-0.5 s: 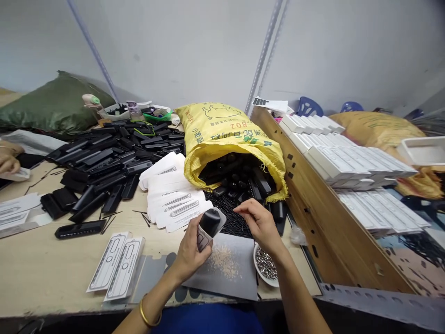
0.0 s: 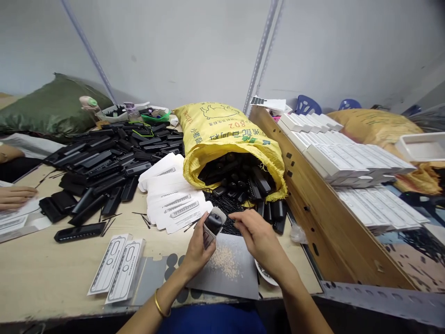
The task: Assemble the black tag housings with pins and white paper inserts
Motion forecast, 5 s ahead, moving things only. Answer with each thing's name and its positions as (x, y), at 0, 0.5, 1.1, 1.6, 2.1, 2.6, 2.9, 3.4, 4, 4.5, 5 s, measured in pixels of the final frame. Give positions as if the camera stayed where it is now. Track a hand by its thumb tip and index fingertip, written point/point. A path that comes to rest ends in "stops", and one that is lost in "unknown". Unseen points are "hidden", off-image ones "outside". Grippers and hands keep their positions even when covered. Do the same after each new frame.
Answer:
white printed paper box: (211, 230) (215, 232) (215, 234) (217, 238) (216, 236) (146, 265) (130, 258) (125, 265) stops
white printed paper box: (108, 263) (108, 263) (108, 263) (108, 263) (108, 263) (102, 267) (87, 262) (79, 276) stops
white printed paper box: (125, 270) (125, 270) (125, 270) (125, 270) (125, 270) (123, 266) (109, 258) (99, 278) stops
black tag housing: hidden hidden hidden hidden hidden hidden hidden hidden (218, 197) (210, 221) (194, 218)
thin black rod: hidden hidden hidden hidden hidden (233, 237) (254, 240) (253, 236) (252, 230) (231, 231) (230, 243)
left hand: (212, 240)/(207, 213) (212, 243)/(214, 215) (216, 242)/(215, 216) (222, 247)/(217, 222) (221, 241)/(216, 221) (155, 261)/(135, 244) (139, 260)/(123, 242) (201, 209)/(198, 200) (220, 205)/(221, 197) (208, 213)/(211, 212) (205, 228)/(205, 215)
right hand: (237, 224)/(227, 222) (232, 226)/(222, 221) (225, 220)/(221, 217) (220, 226)/(217, 224) (219, 245)/(212, 237) (232, 235)/(228, 234) (251, 237)/(247, 241) (260, 252)/(258, 258) (252, 227)/(252, 226) (232, 231)/(228, 233) (228, 243)/(229, 241)

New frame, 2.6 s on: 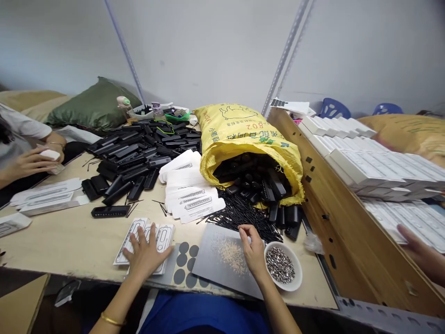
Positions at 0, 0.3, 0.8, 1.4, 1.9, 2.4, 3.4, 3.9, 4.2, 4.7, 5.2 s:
white printed paper box: (162, 247) (150, 238) (145, 244) stops
white printed paper box: (129, 240) (117, 235) (109, 246) stops
white printed paper box: (145, 243) (134, 235) (124, 251) stops
black tag housing: hidden hidden hidden (233, 192) (224, 213) (212, 206) (232, 216) (232, 216) (232, 216) hidden hidden
white printed paper box: hidden hidden hidden hidden (205, 204) (202, 204) (198, 202) (202, 204) (202, 219) (216, 240) (219, 253)
thin black rod: (245, 233) (265, 240) (265, 235) (264, 229) (243, 226) (241, 238) hidden hidden hidden hidden hidden
left hand: (170, 245)/(154, 227) (157, 241)/(145, 224) (215, 203)/(212, 194) (234, 201)/(235, 194) (221, 207)/(225, 207) (219, 218)/(220, 207) (197, 216)/(195, 200) (201, 208)/(200, 205) (209, 219)/(214, 215) (224, 218)/(222, 204) (228, 226)/(214, 204)
right hand: (243, 231)/(240, 230) (262, 235)/(258, 240) (271, 254)/(268, 259) (265, 226)/(264, 225) (244, 226)/(241, 228) (239, 238)/(240, 237) (219, 208)/(217, 207) (220, 203)/(220, 197) (220, 200)/(222, 201) (227, 210)/(225, 210) (227, 208)/(228, 215)

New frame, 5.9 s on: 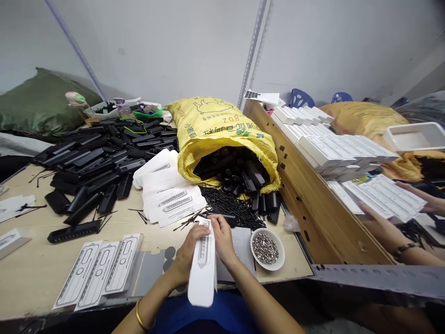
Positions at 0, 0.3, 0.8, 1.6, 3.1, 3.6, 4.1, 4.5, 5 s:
white printed paper box: (203, 261) (193, 229) (190, 234) (210, 219) (193, 219) (145, 242) (159, 239) stops
black tag housing: hidden hidden hidden hidden hidden hidden hidden (199, 198) (209, 219)
thin black rod: hidden hidden hidden hidden hidden hidden hidden (254, 226) (233, 228)
left hand: (207, 255)/(208, 232) (199, 224)/(195, 213) (191, 243)/(201, 216) (219, 230)/(210, 206) (214, 228)/(204, 207) (153, 237)/(149, 224) (224, 173)/(221, 171) (202, 195)/(200, 190) (203, 213)/(205, 209)
right hand: (212, 220)/(208, 221) (225, 221)/(221, 213) (207, 205)/(211, 207) (235, 206)/(235, 204) (210, 228)/(205, 219) (262, 230)/(261, 235) (264, 242)/(259, 244) (254, 224)/(252, 222) (232, 227)/(228, 228)

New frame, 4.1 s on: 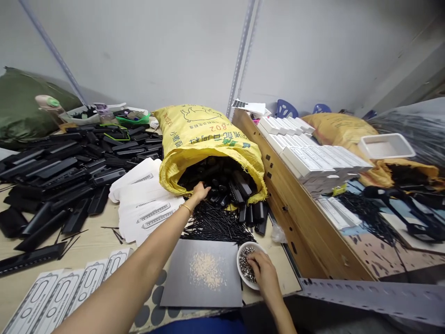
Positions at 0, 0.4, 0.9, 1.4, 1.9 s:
black tag housing: hidden (183, 215) (193, 238) (194, 240) (192, 242)
thin black rod: hidden (241, 244) (217, 248) stops
left hand: (212, 184)/(209, 182) (186, 211)/(185, 205) (187, 231)/(189, 226) stops
right hand: (252, 259)/(247, 262) (240, 243)/(239, 240) (217, 247)/(213, 249) (219, 249)/(216, 251) (219, 252)/(214, 254)

